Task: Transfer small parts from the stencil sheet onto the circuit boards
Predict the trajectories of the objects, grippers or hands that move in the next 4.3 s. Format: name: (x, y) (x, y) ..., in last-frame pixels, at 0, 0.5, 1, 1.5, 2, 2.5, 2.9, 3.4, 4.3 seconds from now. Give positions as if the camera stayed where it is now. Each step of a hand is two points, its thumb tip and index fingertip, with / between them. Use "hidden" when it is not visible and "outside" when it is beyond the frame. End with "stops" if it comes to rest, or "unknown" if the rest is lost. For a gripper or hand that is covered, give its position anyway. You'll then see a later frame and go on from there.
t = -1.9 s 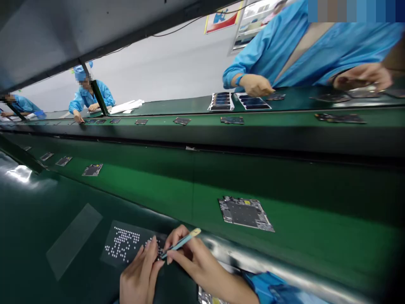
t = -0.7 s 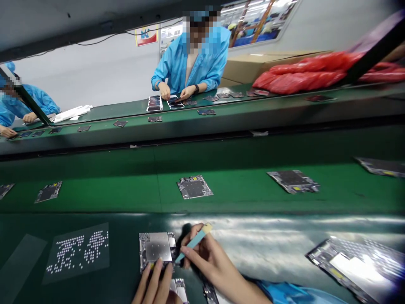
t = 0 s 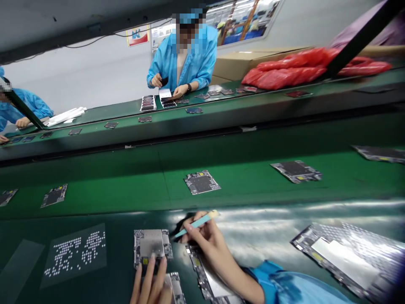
light blue tweezers: (196, 224) (196, 221) (176, 239) (124, 228) (124, 230) (178, 208) (174, 222) (168, 224) (180, 205)
circuit board with yellow label: hidden (146, 189) (191, 184) stops
circuit board with yellow label: (173, 290) (173, 290) (173, 290) (173, 290) (173, 290) (151, 254) (139, 234) (139, 236) (153, 189)
right hand: (187, 224)/(194, 223) (187, 218)/(193, 219) (166, 241)/(169, 238) (115, 235)/(122, 232) (115, 237)/(122, 233) (167, 211)/(177, 208) (163, 225)/(173, 223) (156, 227)/(167, 225) (168, 207)/(176, 207)

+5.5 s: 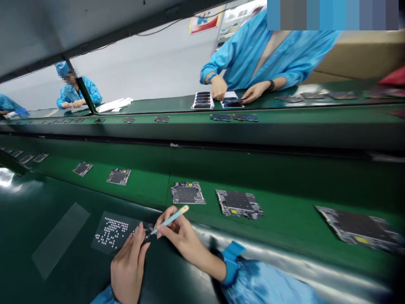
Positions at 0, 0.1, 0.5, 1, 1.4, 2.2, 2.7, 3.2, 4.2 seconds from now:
light blue tweezers: (169, 220) (182, 204) (204, 179) (214, 182) (247, 175) (175, 219) (174, 207) (177, 173) (186, 193)
clear sheet with white dots: (120, 235) (122, 233) (128, 228) (128, 228) (128, 228) (129, 234) (128, 227) (124, 227) (131, 228)
left hand: (143, 245)/(142, 226) (147, 245)/(146, 224) (194, 220)/(187, 204) (208, 214)/(201, 200) (175, 215)/(172, 198) (156, 235)/(153, 213) (153, 231)/(150, 210) (169, 201)/(165, 193) (149, 219)/(148, 216)
right hand: (160, 222)/(168, 222) (173, 204)/(182, 204) (193, 177)/(204, 178) (202, 181)/(213, 181) (231, 168)/(240, 173) (167, 221)/(171, 224) (166, 207)/(172, 208) (167, 171)/(175, 171) (176, 191)/(181, 192)

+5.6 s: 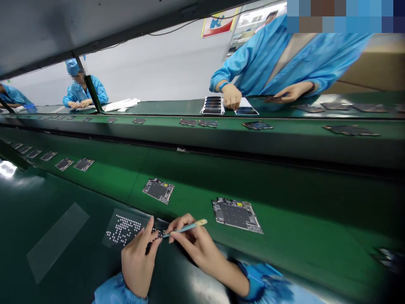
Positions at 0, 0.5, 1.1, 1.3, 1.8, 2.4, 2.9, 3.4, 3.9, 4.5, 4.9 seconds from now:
light blue tweezers: (185, 228) (184, 177) (190, 180) (194, 181) (225, 189) (170, 212) (170, 219) (172, 220) (172, 221) (170, 218) (171, 222)
clear sheet with white dots: (134, 232) (126, 231) (126, 231) (126, 231) (126, 231) (125, 240) (126, 236) (136, 254) (136, 275) (139, 271) (115, 279)
left hand: (158, 237)/(155, 215) (167, 215)/(161, 199) (178, 209)/(175, 198) (184, 207)/(180, 194) (157, 220)/(152, 202) (142, 244)/(135, 217) (149, 249)/(143, 222) (145, 249)/(140, 220) (150, 253)/(147, 224) (150, 293)/(148, 248) (149, 269)/(148, 239)
right hand: (174, 229)/(177, 236) (174, 173)/(183, 176) (180, 178)/(188, 179) (185, 179)/(194, 181) (207, 182)/(214, 186) (162, 210)/(167, 210) (159, 224)/(166, 221) stops

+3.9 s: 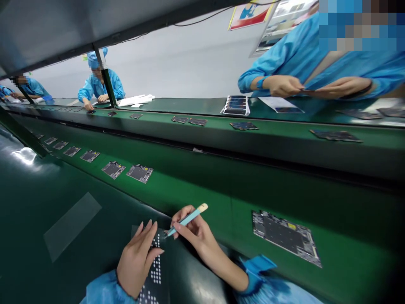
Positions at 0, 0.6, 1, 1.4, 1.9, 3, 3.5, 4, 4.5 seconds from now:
light blue tweezers: (186, 220) (183, 217) (185, 221) (194, 243) (198, 259) (201, 175) (213, 179) (248, 202) (211, 247)
clear sheet with white dots: (150, 269) (149, 265) (127, 269) (128, 273) (126, 272) (174, 264) (174, 264) (174, 264) (173, 268)
left hand: (160, 249)/(159, 221) (156, 287)/(158, 244) (158, 264)/(159, 236) (163, 265)/(163, 246) (159, 266)/(163, 257) (186, 217)/(180, 201) (200, 207)/(194, 197) (167, 231)/(167, 210) (181, 259)/(182, 236)
right hand: (174, 222)/(182, 220) (173, 219)/(180, 218) (174, 222)/(180, 219) (182, 244)/(187, 244) (185, 259)/(188, 263) (189, 171)/(200, 174) (201, 175)/(212, 178) (231, 194)/(234, 198) (198, 249)/(202, 250)

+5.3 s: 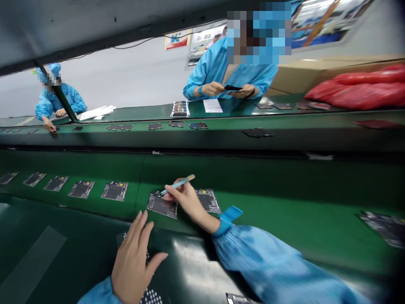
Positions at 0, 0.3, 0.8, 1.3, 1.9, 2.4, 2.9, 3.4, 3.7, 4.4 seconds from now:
light blue tweezers: (177, 185) (179, 186) (198, 185) (175, 242) (175, 242) (164, 181) (174, 183) (176, 226) (173, 238) (180, 197)
clear sheet with white dots: (140, 270) (140, 270) (140, 270) (145, 274) (147, 277) (148, 273) (148, 273) (145, 279) (149, 281) (149, 276)
left hand: (161, 248)/(155, 223) (172, 223)/(165, 214) (178, 214)/(173, 209) (150, 270)/(149, 258) (151, 269)/(151, 258) (159, 219)/(153, 203) (166, 215)/(163, 197) (147, 255)/(146, 234) (152, 260)/(148, 233) (152, 249)/(150, 232)
right hand: (165, 187)/(175, 187) (166, 185)/(175, 186) (184, 180)/(193, 184) (164, 245)/(167, 246) (164, 243)/(171, 246) (152, 178)/(162, 179) (163, 179)/(174, 181) (166, 227)/(171, 225) (164, 244)/(168, 244) (165, 198)/(175, 198)

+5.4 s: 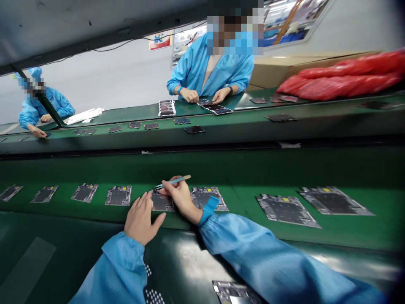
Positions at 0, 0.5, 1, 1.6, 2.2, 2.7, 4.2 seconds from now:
light blue tweezers: (173, 182) (164, 232) (165, 244) (165, 191) (164, 181) (182, 178) (163, 179)
clear sheet with white dots: (149, 280) (139, 276) (142, 279) (133, 271) (145, 275) stops
left hand: (159, 212)/(155, 207) (148, 265)/(143, 269) (146, 262)/(140, 265) (146, 252)/(139, 237) (159, 215)/(154, 208) (150, 211)/(148, 195) (156, 216)/(148, 202)
right hand: (159, 179)/(169, 181) (154, 238)/(159, 235) (155, 249)/(158, 250) (152, 192)/(162, 193) (154, 182)/(161, 181) (170, 176)/(178, 179) (152, 177)/(161, 178)

